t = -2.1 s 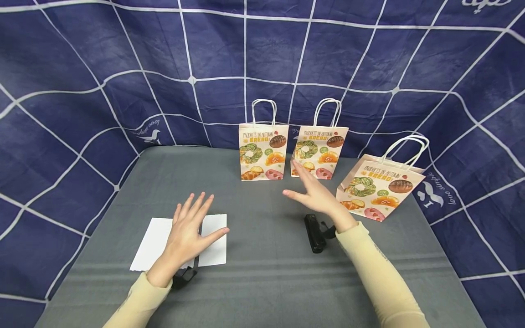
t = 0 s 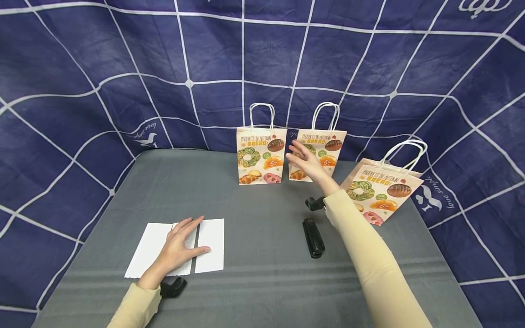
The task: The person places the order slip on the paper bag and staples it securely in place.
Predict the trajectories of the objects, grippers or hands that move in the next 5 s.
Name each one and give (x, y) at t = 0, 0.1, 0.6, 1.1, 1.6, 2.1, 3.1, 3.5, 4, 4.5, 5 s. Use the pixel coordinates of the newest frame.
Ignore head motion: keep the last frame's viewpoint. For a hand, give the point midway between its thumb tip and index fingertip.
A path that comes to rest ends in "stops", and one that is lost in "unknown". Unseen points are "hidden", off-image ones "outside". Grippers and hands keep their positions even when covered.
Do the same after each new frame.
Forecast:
printed paper bag with white handles: (261, 156) (261, 156) (261, 156) (261, 156) (261, 156) (261, 157) (261, 158) (262, 158) (262, 161) (261, 165) (261, 171)
white paper order slip: (210, 245) (210, 245) (210, 245) (210, 245) (209, 245) (211, 245) (209, 245) (210, 245) (210, 246) (215, 245) (224, 237)
left hand: (200, 236) (200, 236) (198, 236) (198, 236) (199, 237) (200, 237) (200, 237) (198, 232) (199, 227) (201, 229) (213, 222)
right hand: (288, 147) (288, 146) (287, 144) (284, 142) (282, 142) (283, 143) (280, 148) (281, 149) (281, 150) (281, 152) (282, 157)

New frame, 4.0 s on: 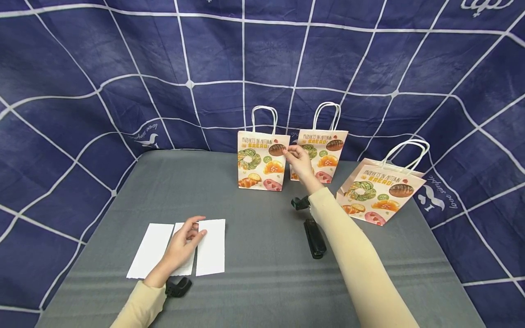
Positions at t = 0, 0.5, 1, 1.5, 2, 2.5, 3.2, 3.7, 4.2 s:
printed paper bag with white handles: (262, 161) (261, 166) (262, 171) (263, 176) (264, 184) (269, 191) (272, 200) (272, 203) (270, 206)
white paper order slip: (211, 247) (216, 245) (224, 237) (236, 225) (246, 216) (254, 214) (263, 213) (266, 214) (267, 214)
left hand: (199, 228) (202, 229) (213, 223) (221, 212) (229, 204) (237, 201) (249, 203) stops
right hand: (282, 150) (281, 152) (283, 157) (285, 163) (287, 171) (293, 181) (296, 190) (296, 192) (295, 196)

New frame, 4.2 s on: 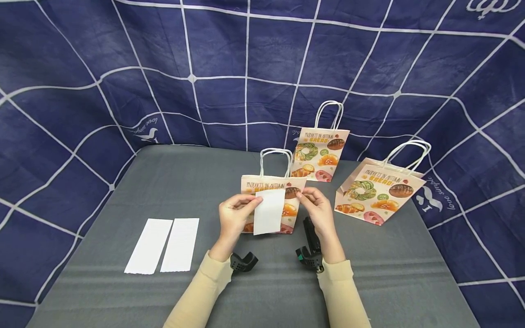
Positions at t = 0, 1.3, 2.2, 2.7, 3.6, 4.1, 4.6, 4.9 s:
printed paper bag with white handles: (272, 204) (272, 207) (272, 206) (273, 207) (273, 210) (272, 213) stops
left hand: (254, 201) (255, 201) (257, 202) (258, 202) (247, 187) (253, 200) stops
right hand: (296, 195) (296, 198) (291, 186) (287, 189) (288, 195) stops

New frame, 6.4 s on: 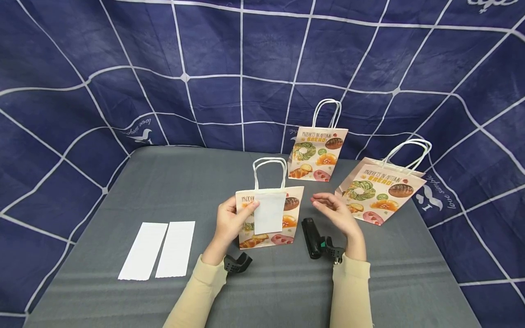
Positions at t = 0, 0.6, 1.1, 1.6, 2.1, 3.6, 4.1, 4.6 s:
black stapler: (312, 238) (312, 238) (310, 237) (310, 237) (310, 237) (304, 210) (305, 215) (304, 217)
right hand: (313, 202) (306, 216) (304, 222) (306, 222) (305, 225) (305, 203) (302, 213) (299, 220)

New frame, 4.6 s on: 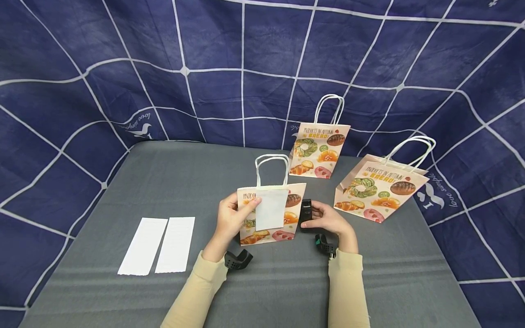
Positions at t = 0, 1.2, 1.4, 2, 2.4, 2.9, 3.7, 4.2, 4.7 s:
black stapler: (305, 216) (318, 201) (321, 200) (312, 203) (297, 202) (292, 192) (286, 187) (283, 183) (281, 180)
right hand: (299, 218) (315, 203) (317, 202) (306, 206) (290, 204) (284, 195) (278, 192) (276, 187) (274, 181)

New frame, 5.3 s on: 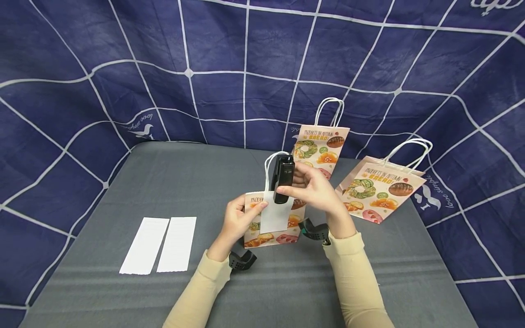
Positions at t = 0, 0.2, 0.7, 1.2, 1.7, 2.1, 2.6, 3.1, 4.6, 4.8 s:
left hand: (262, 204) (262, 204) (261, 204) (266, 195) (273, 196) (273, 197) stops
right hand: (276, 181) (276, 181) (275, 181) (275, 182) (275, 183) (275, 184) (287, 178) (283, 186) (280, 202) (280, 202)

